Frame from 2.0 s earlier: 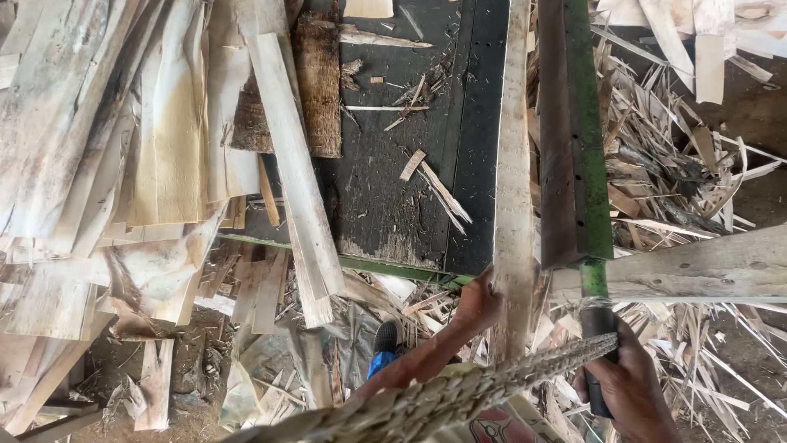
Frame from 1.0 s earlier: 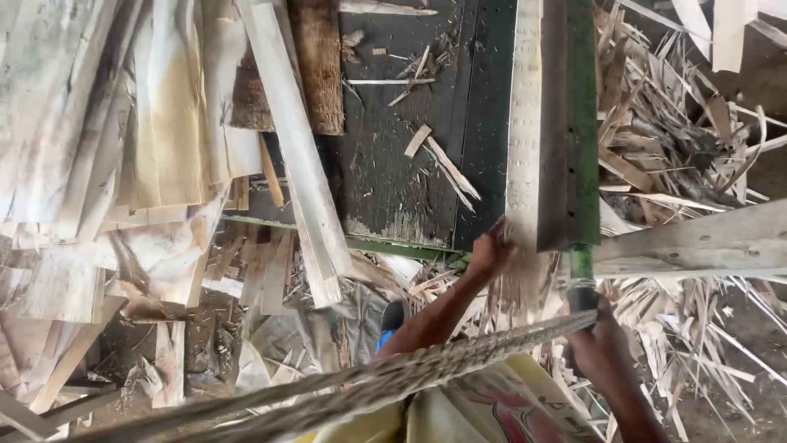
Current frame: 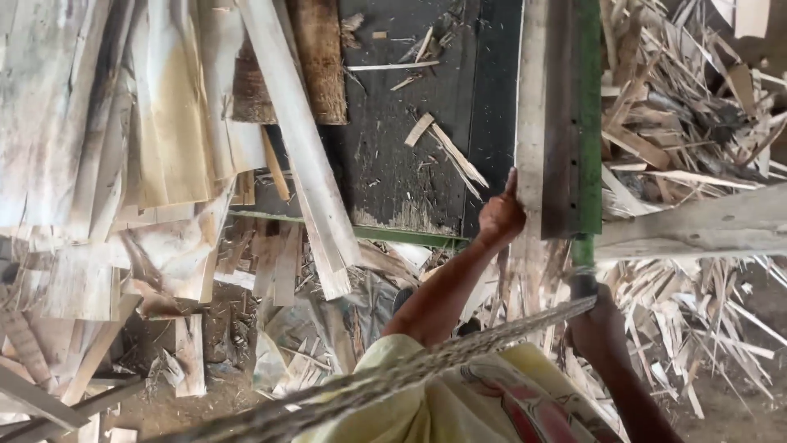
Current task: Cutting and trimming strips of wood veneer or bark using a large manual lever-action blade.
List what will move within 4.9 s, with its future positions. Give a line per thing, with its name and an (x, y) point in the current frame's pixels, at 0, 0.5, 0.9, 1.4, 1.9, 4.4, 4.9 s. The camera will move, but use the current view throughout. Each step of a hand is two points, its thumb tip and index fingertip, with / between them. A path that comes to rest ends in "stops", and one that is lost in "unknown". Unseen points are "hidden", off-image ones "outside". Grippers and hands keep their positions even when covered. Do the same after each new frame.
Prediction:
green lever cutter blade: (574, 129) (592, 129) (568, 126) (622, 146) (622, 146) (622, 146) hidden
long speckled veneer strip: (531, 135) (534, 142) (515, 132) (516, 142) (506, 162) (323, 200) (329, 193)
left hand: (517, 208)/(511, 166) (517, 204)/(512, 165) (506, 215)/(499, 176) (488, 257)/(493, 258) (508, 211)/(508, 211) (280, 176)/(286, 158) (322, 214)/(315, 202)
right hand: (573, 302)/(579, 291) (579, 306)/(591, 294) (556, 299)/(573, 291) (621, 327)/(578, 307) (504, 330)/(506, 332) unknown

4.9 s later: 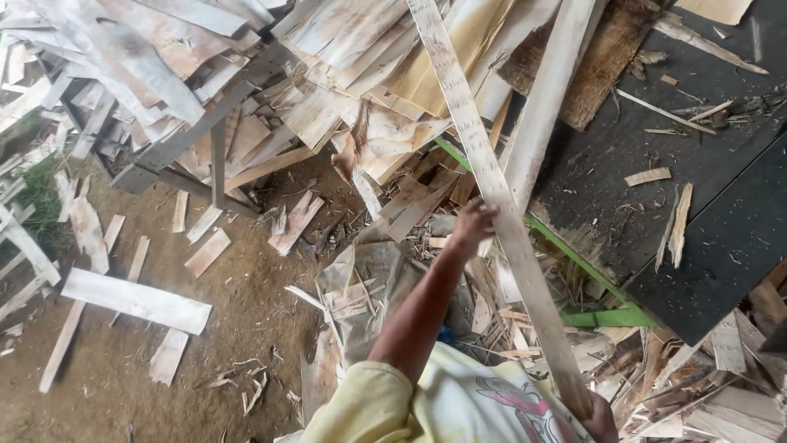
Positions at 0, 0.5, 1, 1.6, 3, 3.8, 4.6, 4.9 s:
long speckled veneer strip: (494, 197) (549, 128) (523, 109) (538, 125) (359, 243) (447, 258) hidden hidden
long pale veneer strip: (544, 111) (485, 100) (483, 90) (489, 86) (323, 244) (415, 250) hidden hidden
left hand: (491, 205)/(485, 195) (485, 211)/(478, 193) (486, 219)/(477, 197) (482, 218)/(492, 220) (400, 293)/(413, 294) (437, 249)/(429, 250) (440, 329)/(440, 323) (495, 196)/(497, 196)
right hand: (566, 407)/(584, 401) (504, 270)/(526, 265) (472, 229)/(512, 209) (485, 205)/(524, 209) outside/(553, 439) (440, 334)/(446, 335) (447, 355)/(450, 349) (472, 298)/(477, 291)

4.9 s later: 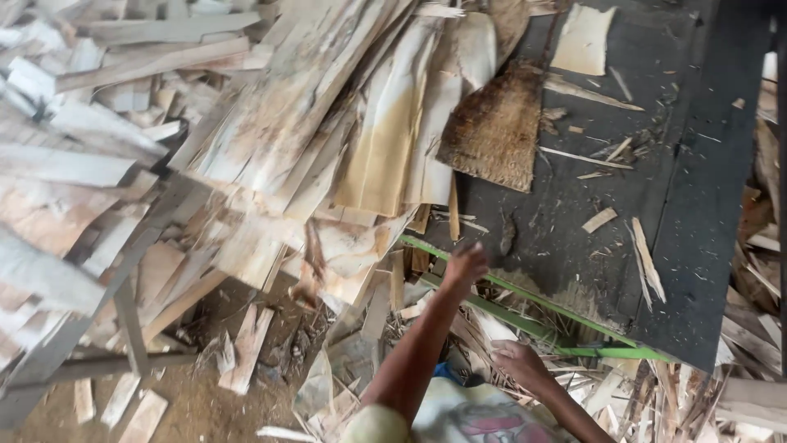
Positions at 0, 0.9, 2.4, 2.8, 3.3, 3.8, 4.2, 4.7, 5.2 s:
green lever cutter blade: hidden outside outside outside (782, 286) outside outside stops
brown bark-edged veneer piece: (496, 129) (530, 182) (705, 270) (665, 259) (682, 260) (627, 269) (661, 316) (653, 317) (638, 357)
left hand: (480, 246)/(480, 245) (499, 232)/(499, 233) (618, 311)/(597, 305) (598, 304)/(580, 295) (613, 301)/(613, 298) (542, 309)/(543, 306) (559, 357)/(562, 360) (550, 354)/(542, 361) (506, 354)/(515, 348)
right hand: (493, 356)/(493, 345) (581, 347)/(564, 331) outside outside outside/(700, 442) outside outside/(673, 407) (633, 374)/(628, 387) (675, 404)/(675, 407)

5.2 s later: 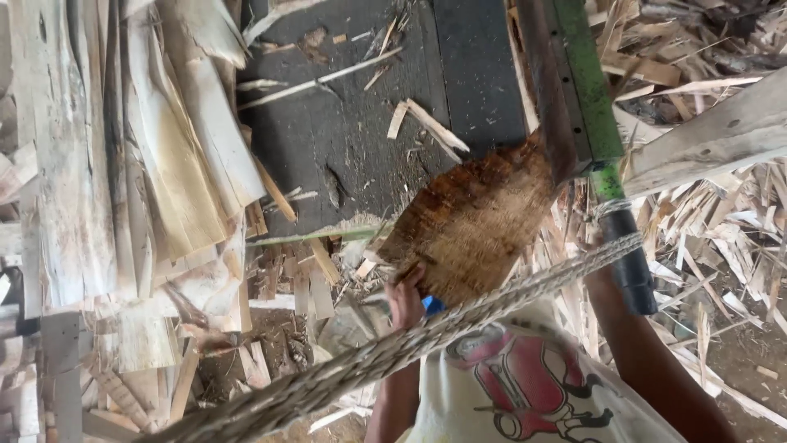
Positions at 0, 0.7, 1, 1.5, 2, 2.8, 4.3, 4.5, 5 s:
green lever cutter blade: (572, 92) (572, 92) (572, 92) (572, 92) (572, 92) (569, 48) (562, 55) (528, 76) (545, 49)
brown bark-edged veneer piece: (473, 221) (370, 177) (365, 167) (347, 158) (454, 106) (502, 90) (506, 74) (486, 65) (466, 101)
left hand: (406, 270)/(411, 261) (393, 236)/(383, 239) (440, 222)/(399, 184) (370, 198)/(364, 184) (407, 159)/(401, 146) (495, 139)/(474, 107) (488, 125)/(472, 92) (488, 119)/(475, 88) (451, 155)/(452, 142)
right hand: (549, 222)/(554, 223) (549, 269)/(545, 258) (542, 278)/(535, 268) (552, 279)/(544, 276) (651, 232)/(619, 230) (611, 248)/(616, 222) (614, 232)/(611, 214) (557, 255)/(571, 236) (594, 238)/(607, 236)

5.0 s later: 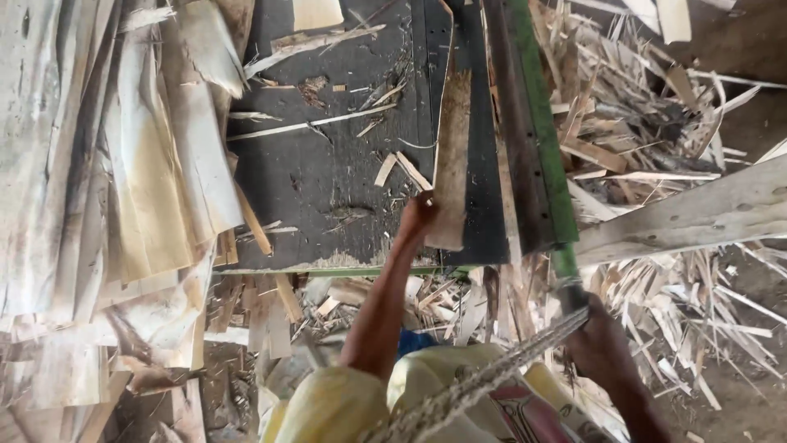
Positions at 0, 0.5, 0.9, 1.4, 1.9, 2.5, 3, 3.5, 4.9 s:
green lever cutter blade: (531, 135) (532, 156) (539, 154) (526, 169) (525, 174) (542, 180) (558, 121) stops
brown bark-edged veneer piece: (451, 160) (425, 192) (423, 177) (424, 204) (365, 233) (328, 303) hidden hidden hidden
tan tapered veneer offcut: hidden hidden hidden hidden hidden hidden hidden (523, 218) (660, 68)
left hand: (432, 207)/(433, 195) (373, 216)/(379, 207) (380, 176)/(388, 170) (378, 185)/(386, 181) (368, 305)/(373, 297) (328, 353)/(318, 352) (421, 266)/(411, 250) (465, 217)/(445, 198) (472, 192)/(454, 178)
right hand: (559, 308)/(569, 306) (549, 319)/(563, 301) (569, 323)/(570, 297) (532, 335)/(538, 323) (538, 324)/(551, 310) (539, 325)/(549, 321) (544, 312)/(531, 302) (509, 240)/(533, 230) (669, 132)/(703, 116)

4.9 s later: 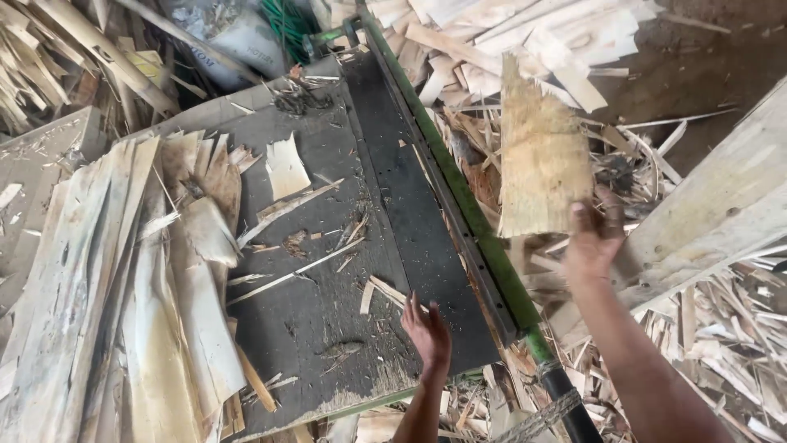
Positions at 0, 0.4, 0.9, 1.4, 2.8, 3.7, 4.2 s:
green lever cutter blade: (455, 197) (455, 197) (455, 197) (455, 197) (474, 250) (477, 257) (474, 249)
tan tapered veneer offcut: (541, 160) (524, 193) (541, 168) (438, 222) (447, 251) (449, 243) (438, 238)
left hand: (433, 295)/(416, 285) (495, 226)/(497, 227) (491, 232)/(489, 210) (417, 276)/(429, 264) (450, 289)/(441, 277) (443, 277)/(435, 268) (440, 282)/(438, 261)
right hand: (573, 207)/(594, 188) (567, 247)/(572, 231) (546, 252)/(595, 212) (563, 307)/(564, 281) (553, 436)/(570, 363) (554, 414)/(555, 345) (544, 412)/(551, 363)

